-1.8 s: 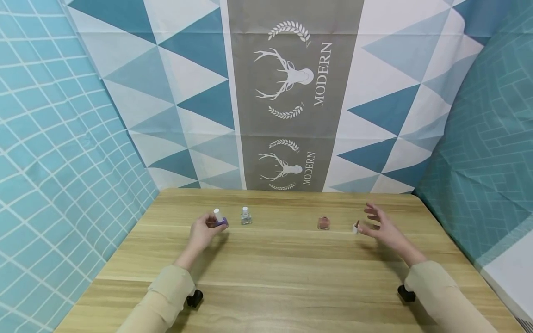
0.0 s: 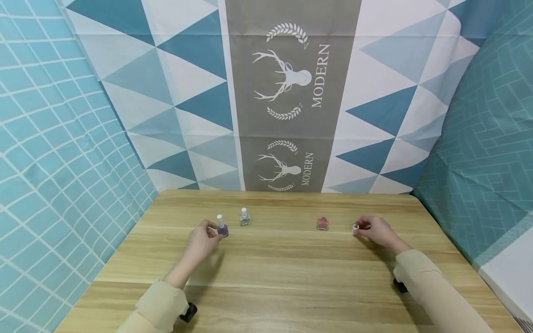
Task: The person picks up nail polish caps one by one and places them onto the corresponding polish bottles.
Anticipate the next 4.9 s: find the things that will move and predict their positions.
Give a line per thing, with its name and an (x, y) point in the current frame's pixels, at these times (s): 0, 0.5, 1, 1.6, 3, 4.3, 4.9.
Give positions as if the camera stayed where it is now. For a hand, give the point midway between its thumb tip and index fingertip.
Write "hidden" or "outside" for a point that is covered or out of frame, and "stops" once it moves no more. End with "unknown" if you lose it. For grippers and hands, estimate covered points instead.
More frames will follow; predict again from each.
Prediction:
left hand: (213, 234) (237, 227) (265, 215) (294, 211) (318, 223) (318, 228) (316, 227)

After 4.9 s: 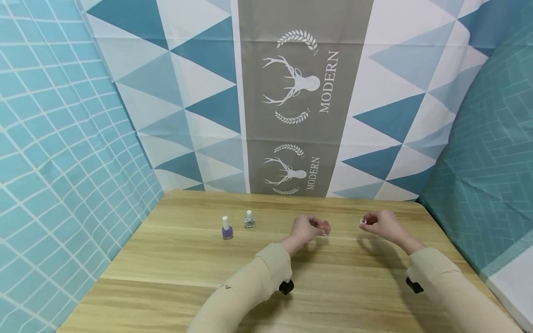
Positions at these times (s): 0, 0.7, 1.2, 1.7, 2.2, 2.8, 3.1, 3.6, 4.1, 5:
pink nail polish bottle: (324, 228) (317, 222) (309, 217) (302, 220) (297, 231) (296, 238) (298, 241) (305, 244) stops
white nail polish cap with brush: (363, 223) (367, 208) (369, 197) (366, 195) (357, 199) (336, 217) (328, 224) (324, 230) stops
left hand: (321, 231) (315, 223) (306, 219) (299, 221) (293, 231) (291, 239) (294, 242) (300, 245) stops
right hand: (358, 227) (364, 211) (367, 203) (362, 201) (353, 205) (335, 221) (326, 226) (319, 233) stops

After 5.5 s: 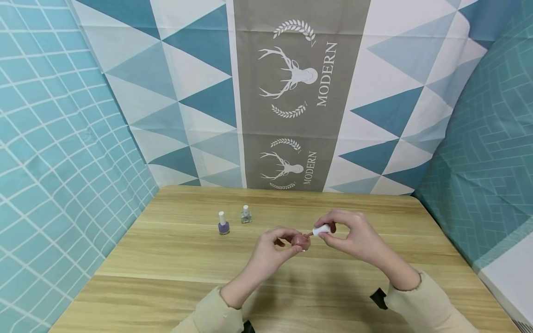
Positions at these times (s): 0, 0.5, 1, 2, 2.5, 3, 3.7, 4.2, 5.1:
pink nail polish bottle: (301, 241) (302, 243) (305, 244) (309, 243) stops
right hand: (315, 234) (312, 233) (308, 234) (307, 236) (307, 235) (306, 225) (308, 229) stops

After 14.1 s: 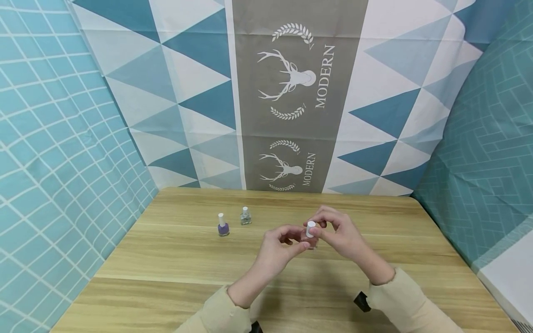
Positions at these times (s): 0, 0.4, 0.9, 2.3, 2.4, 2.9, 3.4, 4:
pink nail polish bottle: (309, 239) (308, 236) (307, 235) (276, 223) (273, 223) (264, 226) (259, 231) (261, 234)
white nail polish cap with brush: (311, 228) (309, 225) (308, 224) (275, 215) (272, 215) (263, 219) (258, 223) (261, 227)
left hand: (305, 239) (306, 237) (304, 236) (272, 223) (270, 223) (260, 226) (254, 232) (255, 235)
right hand: (304, 231) (302, 227) (301, 225) (323, 217) (324, 218) (330, 227) (333, 235) (331, 236)

